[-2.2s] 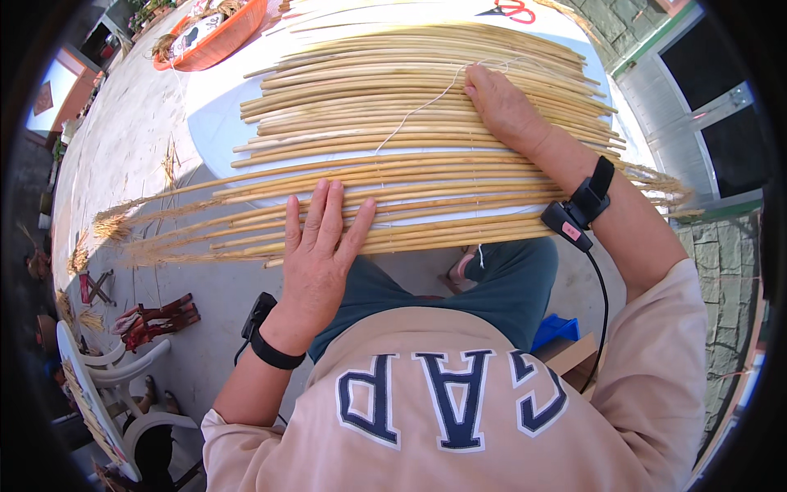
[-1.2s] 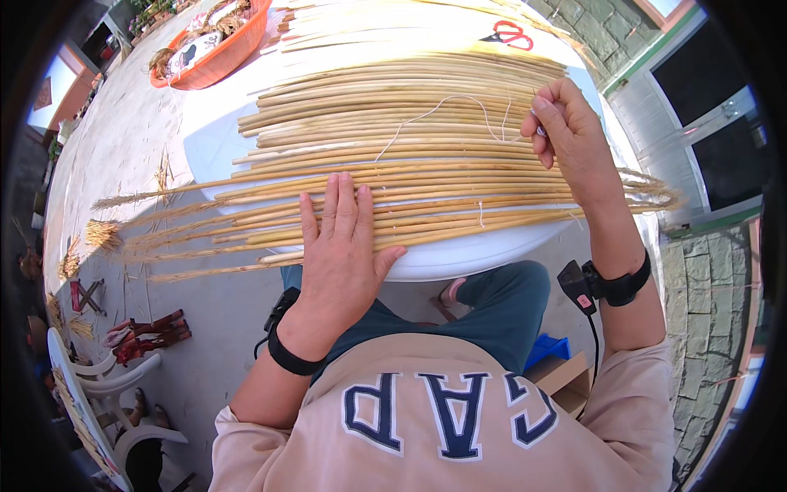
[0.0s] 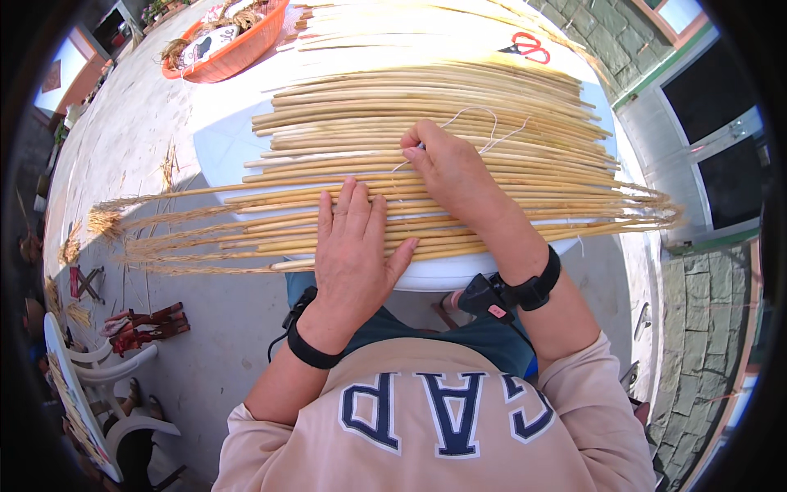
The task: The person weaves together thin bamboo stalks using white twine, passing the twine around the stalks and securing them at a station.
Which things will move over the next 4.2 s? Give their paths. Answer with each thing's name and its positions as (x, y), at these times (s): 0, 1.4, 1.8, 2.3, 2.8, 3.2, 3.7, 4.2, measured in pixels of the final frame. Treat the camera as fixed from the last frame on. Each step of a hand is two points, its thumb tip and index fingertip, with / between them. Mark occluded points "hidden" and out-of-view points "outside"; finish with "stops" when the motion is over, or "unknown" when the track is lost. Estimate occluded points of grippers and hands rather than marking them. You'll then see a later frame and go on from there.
left hand: (405, 240)/(379, 198) (409, 237)/(388, 196) (409, 236)/(389, 193) (406, 235)/(391, 197) (405, 232)/(393, 198) (406, 231)/(393, 199) (407, 226)/(391, 189) (406, 218)/(389, 184)
right hand: (403, 156)/(412, 148) (414, 153)/(419, 152) (414, 156)/(419, 153) (425, 150)/(424, 142) (418, 143)/(417, 134) (408, 132)/(420, 129) (417, 137)/(420, 127) (417, 139)/(419, 129)

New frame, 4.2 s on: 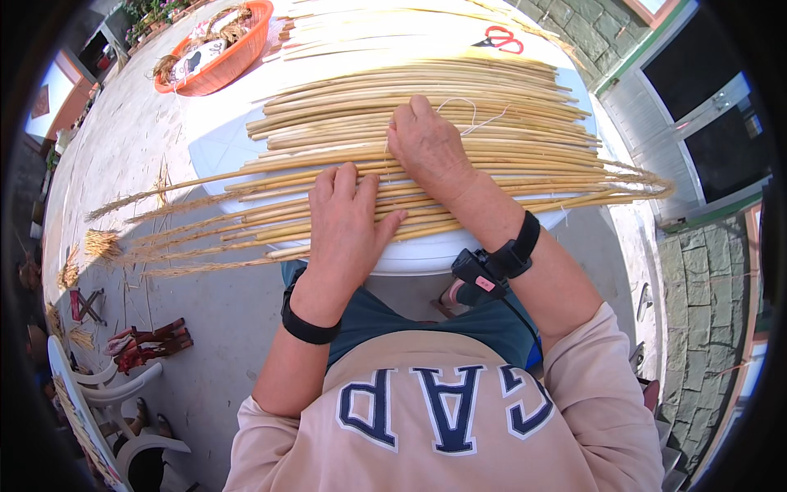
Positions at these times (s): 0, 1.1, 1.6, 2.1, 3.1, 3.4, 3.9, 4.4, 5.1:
woven bamboo stalk mat: (401, 200) (398, 201) (398, 200) (398, 199) (420, 194) (416, 196) (424, 189) (433, 184) (435, 185)
white twine: (460, 100) (461, 101) (461, 101) (461, 101) (475, 120) (472, 128) (479, 173) (477, 188) (476, 188)
left hand: (395, 213)/(376, 181) (378, 188)/(376, 170) (377, 186)/(373, 165) (365, 190)/(368, 160) (371, 232)/(362, 182) (406, 284)/(414, 227) (388, 290)/(408, 234) (390, 292)/(404, 230) unknown
right hand: (401, 136)/(403, 126) (400, 135)/(403, 127) (398, 134)/(402, 127) (399, 131)/(406, 128) (488, 215)/(499, 208) (516, 216)/(521, 215) (547, 218)/(547, 229) (544, 215)/(543, 219) (520, 226)/(520, 222)

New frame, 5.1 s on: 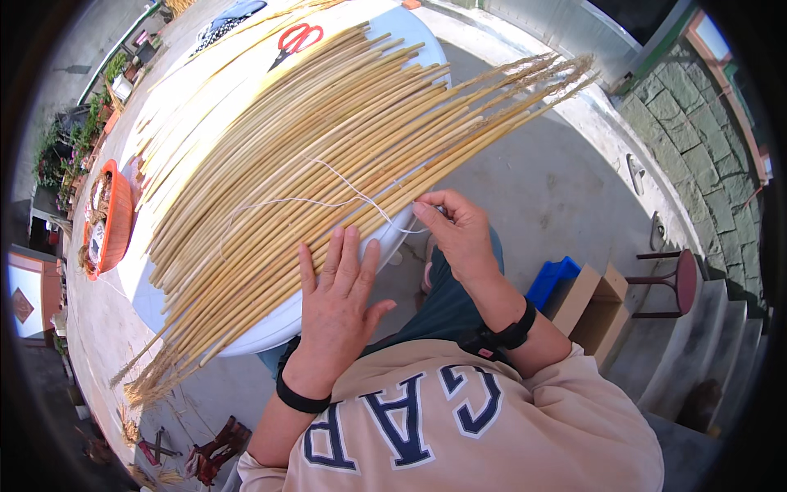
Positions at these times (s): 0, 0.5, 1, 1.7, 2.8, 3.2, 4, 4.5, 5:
white twine: (344, 203) (342, 204) (342, 209) (292, 205) (295, 205) (296, 205) (293, 203) (294, 204) (309, 207)
right hand: (413, 209)/(415, 201) (415, 208)/(421, 216) (415, 219)/(419, 228) (405, 224)/(406, 233) (402, 223)/(404, 235) (403, 223)/(406, 236) (401, 223)/(405, 232) (406, 219)/(410, 226) (414, 218)/(417, 225)

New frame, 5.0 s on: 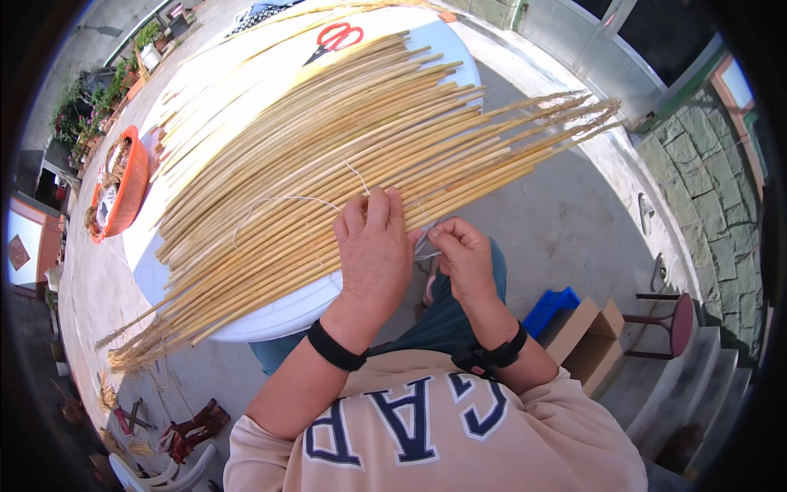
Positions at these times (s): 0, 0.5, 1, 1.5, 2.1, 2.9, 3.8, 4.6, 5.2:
woven bamboo stalk mat: (316, 225) (324, 234) (312, 242) (322, 241) (323, 239) (316, 241) (318, 239) (315, 245) (298, 252)
white twine: (328, 204) (382, 227) (376, 225) (380, 238) (381, 240) (381, 236) (378, 236) (396, 215) (391, 211)
left hand: (413, 235)/(394, 190) (326, 289)/(272, 234) (343, 326)/(300, 269) (337, 331)/(292, 274) (335, 328)/(301, 277) (337, 329)/(300, 275) (330, 324)/(295, 272) (345, 322)/(308, 264) (262, 343)/(249, 323)
right hand: (430, 229)/(431, 236) (472, 238)/(472, 236) (448, 223)/(448, 197) (441, 232)/(446, 211) (483, 185)/(488, 209) (488, 189)/(484, 198) (480, 183)/(484, 201) (492, 175)/(495, 185) (496, 169)/(501, 185)

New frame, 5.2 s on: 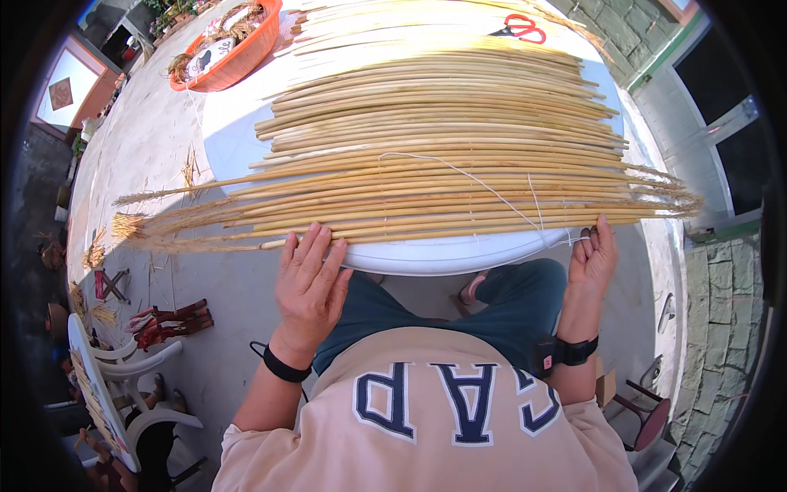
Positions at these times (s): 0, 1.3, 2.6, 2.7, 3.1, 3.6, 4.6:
woven bamboo stalk mat: (424, 197) (446, 190) (445, 197) (445, 198) (444, 199) (446, 198) (425, 199)
white twine: (504, 202) (498, 214) (505, 213) (505, 214) (506, 221) (503, 224) (503, 210)
left hand: (340, 269)/(342, 242) (317, 266)/(328, 240) (487, 274)/(505, 215) (484, 274)/(503, 215) (480, 281)/(507, 225) (477, 279)/(503, 222) (459, 299)/(477, 284)
right hand: (605, 213)/(603, 228) (592, 215)/(588, 224) (582, 212)/(566, 232) (578, 214)/(565, 232) (567, 218)/(559, 233) (565, 223)/(558, 234) (594, 215)/(591, 228)

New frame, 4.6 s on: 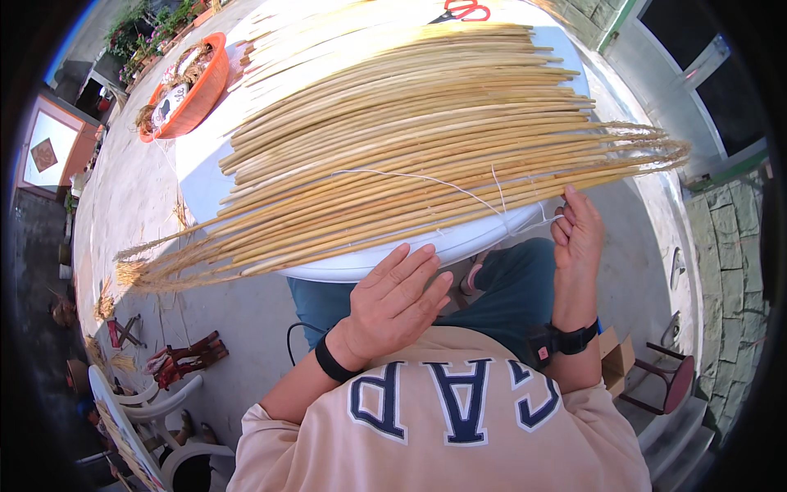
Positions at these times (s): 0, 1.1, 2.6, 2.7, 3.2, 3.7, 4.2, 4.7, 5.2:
woven bamboo stalk mat: (393, 200) (414, 191) (405, 193) (405, 193) (405, 193) (405, 193) (402, 184) (391, 173) (385, 173)
white twine: (473, 197) (464, 205) (465, 210) (463, 209) (488, 205) (386, 135) (398, 142) (398, 142) (385, 140)
left hand: (436, 295)/(448, 277) (405, 269)/(412, 225) (408, 269)/(409, 220) (407, 269)/(408, 221) (429, 316)/(437, 303) (406, 320)/(415, 309) (506, 221)/(524, 192) (500, 197)/(516, 181) (505, 199)/(513, 187)
right hand: (570, 184)/(570, 198) (567, 184)/(566, 198) (524, 229)/(523, 231) (521, 232)/(520, 235) (559, 167)/(540, 177) (414, 180)/(405, 167) (530, 223)/(540, 197) (535, 185)/(541, 185) (522, 206)/(525, 207)

